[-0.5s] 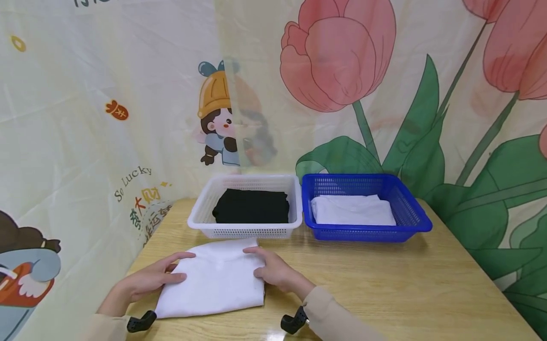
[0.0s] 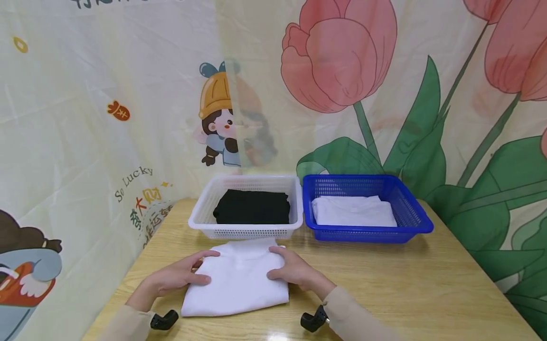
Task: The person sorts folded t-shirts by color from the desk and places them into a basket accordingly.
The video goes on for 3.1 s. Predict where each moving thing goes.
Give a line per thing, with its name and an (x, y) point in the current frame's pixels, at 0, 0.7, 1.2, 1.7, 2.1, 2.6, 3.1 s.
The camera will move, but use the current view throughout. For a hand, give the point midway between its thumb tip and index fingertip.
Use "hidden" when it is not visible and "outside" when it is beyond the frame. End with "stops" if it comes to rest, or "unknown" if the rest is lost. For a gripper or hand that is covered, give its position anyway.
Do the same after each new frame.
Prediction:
folded white t-shirt: (238, 278) (295, 280) (336, 273) (363, 230) (366, 199) (367, 193) hidden
left hand: (212, 267) (263, 267) (298, 258) (318, 213) (329, 186) (335, 180) unknown
right hand: (266, 263) (325, 266) (368, 258) (398, 214) (395, 182) (395, 178) unknown

